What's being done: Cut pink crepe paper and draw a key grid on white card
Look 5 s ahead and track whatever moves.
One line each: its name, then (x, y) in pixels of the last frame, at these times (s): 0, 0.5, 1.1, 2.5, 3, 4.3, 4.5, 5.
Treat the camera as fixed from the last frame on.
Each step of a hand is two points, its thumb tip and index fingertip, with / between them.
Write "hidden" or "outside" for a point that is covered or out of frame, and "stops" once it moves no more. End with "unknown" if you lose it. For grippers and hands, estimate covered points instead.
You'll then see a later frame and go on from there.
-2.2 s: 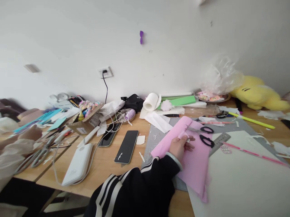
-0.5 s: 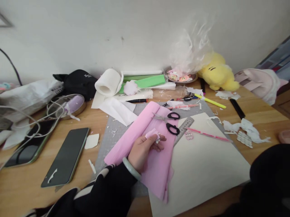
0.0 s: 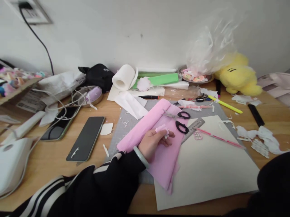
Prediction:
left hand: (167, 129)/(173, 135) (168, 129)/(173, 135) (172, 131)/(174, 141) (169, 129)/(170, 127) (169, 129)/(170, 128) (174, 136)/(175, 136) (173, 134)/(175, 136) (171, 131)/(172, 133)

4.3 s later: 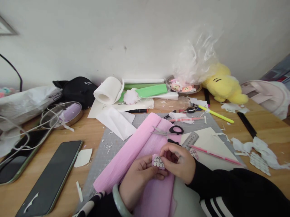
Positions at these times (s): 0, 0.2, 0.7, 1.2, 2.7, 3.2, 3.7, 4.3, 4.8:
left hand: (166, 166)/(168, 164) (166, 164)/(168, 165) (163, 159)/(164, 160) (161, 158)/(161, 159) (163, 160)/(162, 161) (163, 160)/(161, 161) (163, 159)/(161, 163) (164, 160)/(162, 165) (164, 162)/(158, 166)
right hand: (163, 158)/(161, 158) (164, 159)/(161, 159) (161, 156)/(159, 155) (161, 155)/(163, 159) (161, 155)/(161, 159) (161, 156)/(161, 159) (159, 157)/(161, 159) (158, 154)/(161, 156) (159, 157)/(160, 159)

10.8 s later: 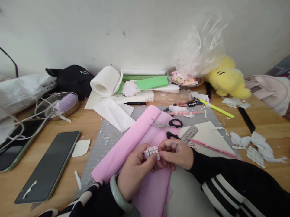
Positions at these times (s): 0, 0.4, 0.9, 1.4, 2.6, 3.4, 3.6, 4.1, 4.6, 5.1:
small pink crepe paper piece with white key grid: (152, 153) (152, 153) (153, 155) (155, 158) (153, 159) (153, 154) (153, 154) (152, 151) (153, 153) (154, 156)
right hand: (158, 156)/(159, 156) (158, 158)/(158, 157) (160, 159)/(160, 158) (157, 155)/(159, 155) (158, 159)/(158, 158) (158, 152)/(159, 154) (158, 153)/(160, 153) (161, 154)/(160, 154) (159, 157)/(160, 156) (159, 162)/(160, 158)

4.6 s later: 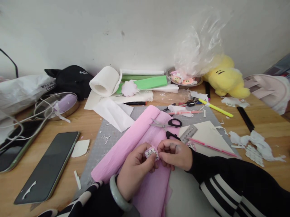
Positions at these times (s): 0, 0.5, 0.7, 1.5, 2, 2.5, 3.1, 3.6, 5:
small pink crepe paper piece with white key grid: (152, 153) (153, 156) (154, 157) (153, 156) (153, 157) (155, 158) (154, 159) (154, 159) (153, 161)
left hand: (159, 153)/(156, 158) (160, 157)/(157, 162) (161, 158)/(158, 163) (161, 156)/(157, 162) (161, 157)/(157, 163) (161, 157)/(159, 164) (160, 158)/(158, 166) (159, 154)/(158, 164) (160, 157)/(159, 165)
right hand: (158, 157)/(159, 156) (159, 162)/(159, 158) (159, 163)/(159, 160) (158, 159)/(157, 157) (158, 160)/(158, 158) (158, 156)/(158, 154) (158, 159)/(159, 157) (158, 155)/(159, 154) (159, 160)/(160, 159)

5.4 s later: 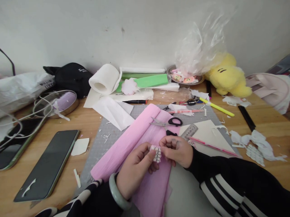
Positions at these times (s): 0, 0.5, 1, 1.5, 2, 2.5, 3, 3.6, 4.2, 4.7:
small pink crepe paper piece with white key grid: (155, 154) (155, 156) (154, 159) (152, 158) (153, 159) stops
left hand: (158, 150)/(157, 159) (161, 154)/(159, 161) (160, 158)/(157, 166) (160, 158)/(155, 166) (160, 158)/(157, 166) (161, 160)/(156, 167) (160, 157)/(159, 164) (161, 158)/(158, 167) (162, 158)/(157, 167) (162, 158)/(160, 166)
right hand: (160, 151)/(162, 152) (158, 149)/(160, 149) (158, 157)/(159, 158) (156, 162)/(158, 161) (157, 158)/(158, 158) (158, 161)/(159, 160) (157, 154)/(159, 154) (158, 158)/(158, 158) stops

